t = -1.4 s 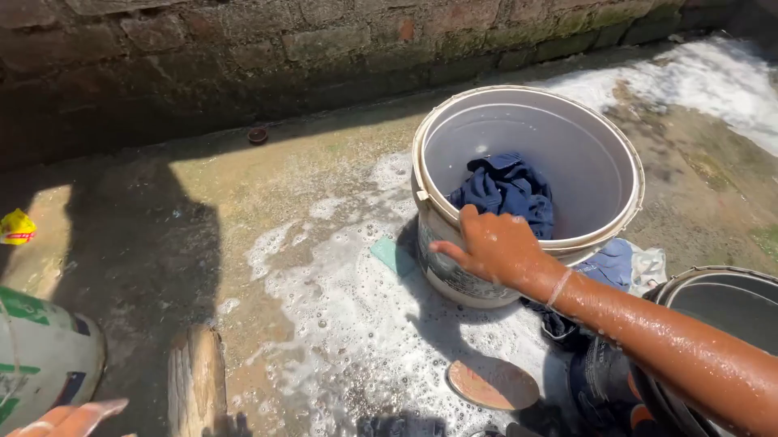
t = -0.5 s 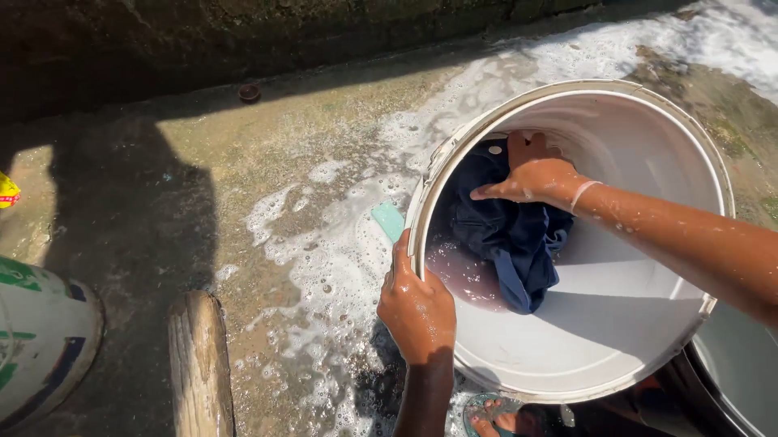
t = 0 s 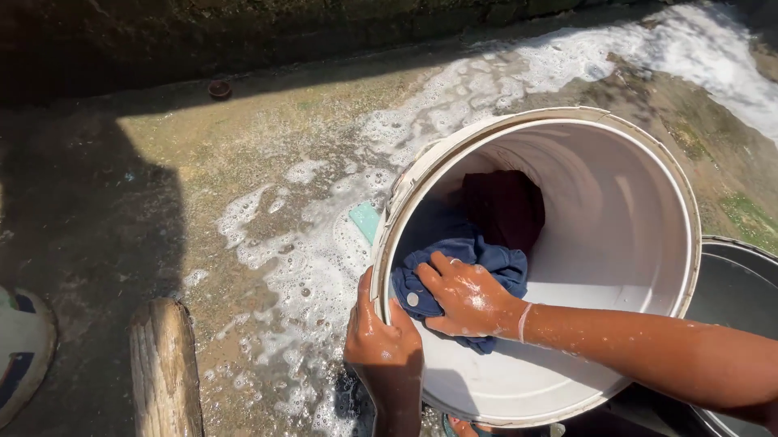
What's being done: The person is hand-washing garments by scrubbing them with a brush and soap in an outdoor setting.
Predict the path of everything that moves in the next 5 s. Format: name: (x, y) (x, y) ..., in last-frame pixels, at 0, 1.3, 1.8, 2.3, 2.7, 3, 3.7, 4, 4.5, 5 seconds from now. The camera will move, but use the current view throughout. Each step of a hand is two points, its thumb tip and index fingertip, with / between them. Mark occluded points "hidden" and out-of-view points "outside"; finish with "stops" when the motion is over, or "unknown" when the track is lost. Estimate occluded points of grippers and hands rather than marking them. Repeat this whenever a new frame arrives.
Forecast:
white bucket with black label: (535, 267) (564, 171) (500, 172) stops
maroon skirt: (503, 209) (609, 159) (541, 165) (383, 180) (307, 361) (299, 359) (290, 382) (319, 362) (339, 376) outside
navy blue garment: (459, 273) (498, 227) (509, 194) hidden hidden hidden hidden hidden hidden hidden
left hand: (394, 306)/(372, 269) (453, 241)/(397, 185) (413, 213)/(363, 180) (278, 350)/(163, 246) (244, 369)/(255, 347) (233, 413)/(236, 394) (277, 400)/(301, 412) (298, 403)/(280, 412) outside/(249, 346) outside
right hand: (436, 323)/(424, 271) (608, 152)/(628, 99) unknown

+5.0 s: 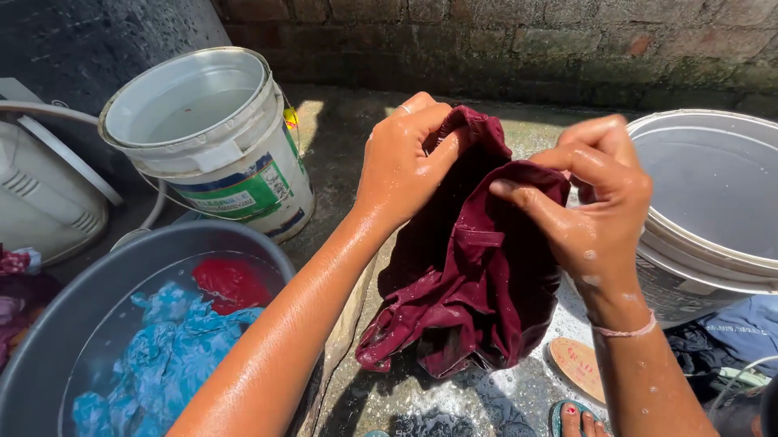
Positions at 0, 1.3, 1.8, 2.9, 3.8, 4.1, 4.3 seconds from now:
maroon skirt: (468, 255) (447, 165) (422, 251) (421, 238) (408, 242) (407, 235) (405, 233)
oval wooden scrub brush: (579, 369) (579, 369) (579, 369) (577, 352) (477, 282) (485, 197) (483, 282)
left hand: (463, 130)/(458, 122) (270, 109)/(273, 89) (283, 130)/(290, 106) (470, 314)/(469, 294) (431, 287)/(415, 265) stops
right hand: (488, 201)/(505, 172) (575, 96)/(577, 100) (510, 115)/(518, 109) (532, 348)/(550, 313) (448, 285)/(460, 263) (459, 222)/(476, 208) (454, 290)/(469, 263)

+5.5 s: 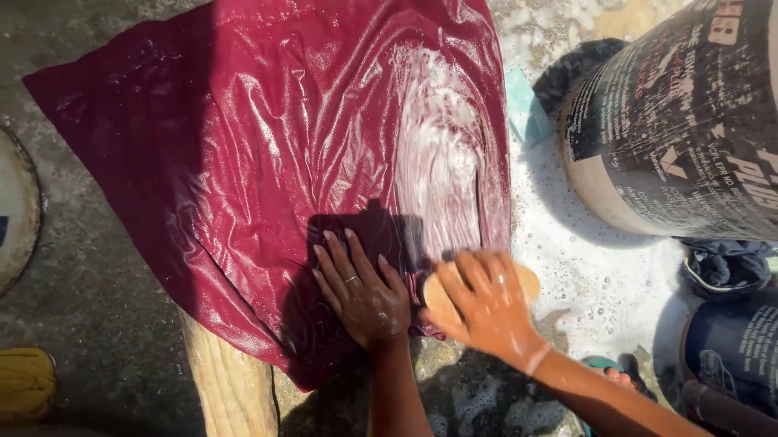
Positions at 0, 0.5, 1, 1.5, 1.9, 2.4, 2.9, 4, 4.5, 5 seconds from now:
maroon skirt: (298, 170) (314, 174) (310, 170) (341, 177) (330, 175) (326, 182) (321, 174) (330, 183) (341, 223) (338, 246)
oval wooden scrub brush: (481, 289) (495, 292) (490, 274) (473, 273) (458, 299) (436, 277) (447, 221) (632, 284) (624, 280) (523, 304)
left hand: (382, 259)/(348, 232) (383, 262)/(350, 236) (387, 267)/(356, 242) (368, 271)/(348, 242) (351, 266)/(314, 239) (351, 269)/(315, 241) (351, 269)/(316, 238) (481, 291)/(476, 291) (517, 375)/(523, 372) (421, 258)/(404, 240)
right hand: (425, 297)/(442, 246) (424, 276)/(446, 223) (427, 279)/(440, 229) (413, 285)/(415, 231) (407, 304)/(396, 267) (388, 287)/(374, 235) (402, 244)/(396, 188) (562, 262)/(612, 230) (558, 261)/(605, 230) (462, 306)/(483, 248)

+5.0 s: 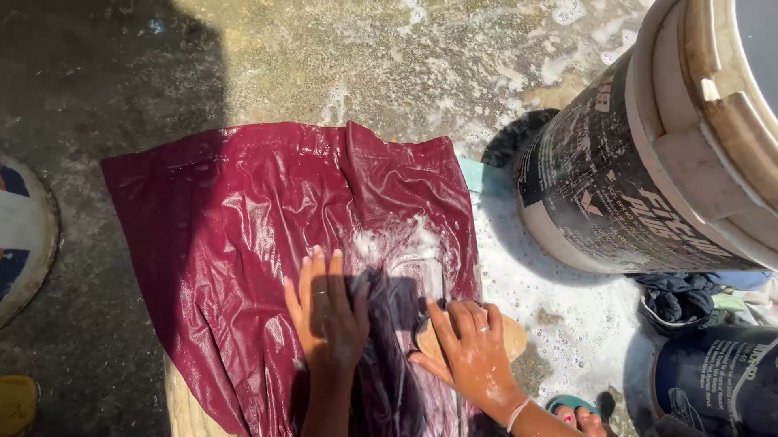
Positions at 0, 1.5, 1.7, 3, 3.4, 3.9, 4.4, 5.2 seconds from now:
maroon skirt: (310, 279) (308, 279) (309, 281) (304, 274) (303, 265) stops
oval wooden scrub brush: (472, 340) (445, 206) (445, 206) (452, 366) (436, 266) (437, 272) (442, 292) (408, 192)
light teal soap bar: (484, 178) (475, 188) (410, 353) (561, 309) stops
left hand: (383, 294)/(368, 278) (346, 295)/(323, 264) stops
right hand: (420, 343)/(438, 288) (475, 208)/(485, 185) (427, 363)/(407, 327) (421, 371)/(408, 330) (402, 283)/(411, 237) (410, 284)/(409, 237) (413, 301)/(408, 252) (381, 217)/(399, 172)

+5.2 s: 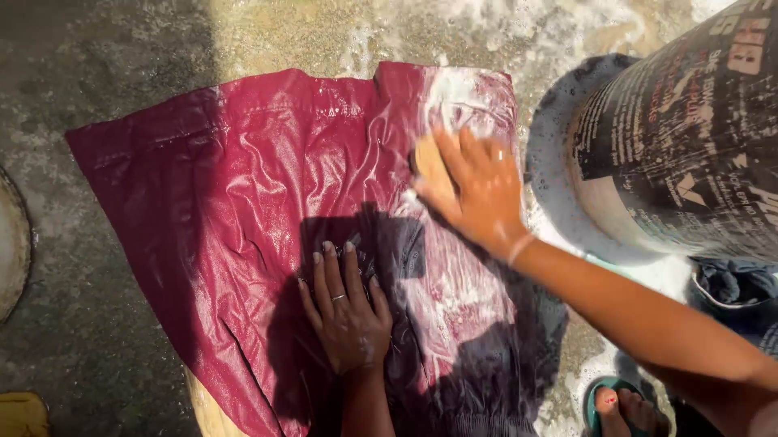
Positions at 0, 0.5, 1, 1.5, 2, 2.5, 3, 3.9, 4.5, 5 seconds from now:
maroon skirt: (328, 249) (332, 247) (343, 243) (334, 238) (336, 244) (343, 261) (341, 278) (383, 337) outside hidden
oval wooden scrub brush: (462, 170) (467, 220) (443, 292) (438, 283) (510, 354) (518, 400) (513, 309) (644, 366) (587, 238) hidden
left hand: (374, 284)/(351, 251) (378, 286)/(354, 253) (378, 286)/(355, 251) (375, 280)/(348, 245) (376, 283)/(352, 250) (375, 290)/(351, 260) (381, 302)/(360, 270) (508, 423)/(491, 391) unknown
right hand: (420, 193)/(443, 137) (429, 238)/(440, 181) (407, 295)/(393, 247) (398, 283)/(385, 242) (464, 344)/(449, 313) (480, 385)/(463, 354) (466, 328)/(465, 274) (603, 365)/(585, 294) (537, 244)/(552, 170) unknown

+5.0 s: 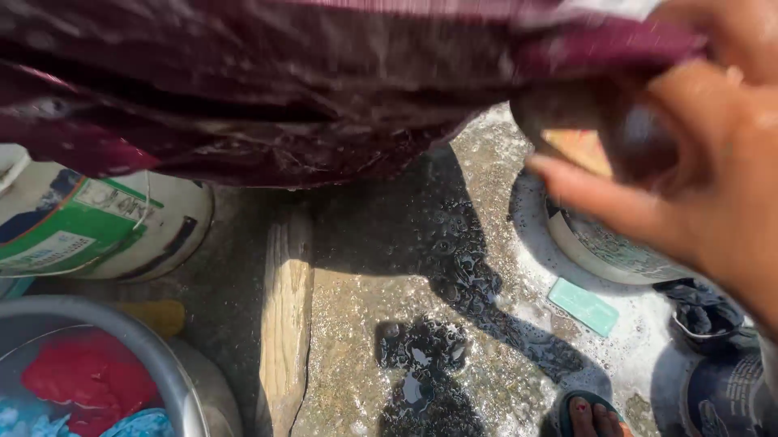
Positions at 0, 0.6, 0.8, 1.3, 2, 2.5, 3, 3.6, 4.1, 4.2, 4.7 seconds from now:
maroon skirt: (304, 85) (370, 229) stops
oval wooden scrub brush: (571, 140) (464, 247) (466, 310) (461, 299) (427, 151) (440, 164) (449, 188) (475, 319) (460, 295) (443, 213) (445, 178)
left hand: (70, 143)/(42, 115) (409, 262)/(401, 244) (392, 276)/(377, 254) (391, 285)/(375, 262) stops
right hand: (553, 181)/(590, 123) (440, 283)/(453, 256) (438, 313)/(436, 282) (429, 288)/(427, 255) (399, 180)/(405, 151) (418, 198)/(425, 168) (423, 213)/(433, 184) (454, 302)/(442, 276) (438, 280)/(429, 250) (430, 228)/(428, 199) (427, 216)/(423, 187)

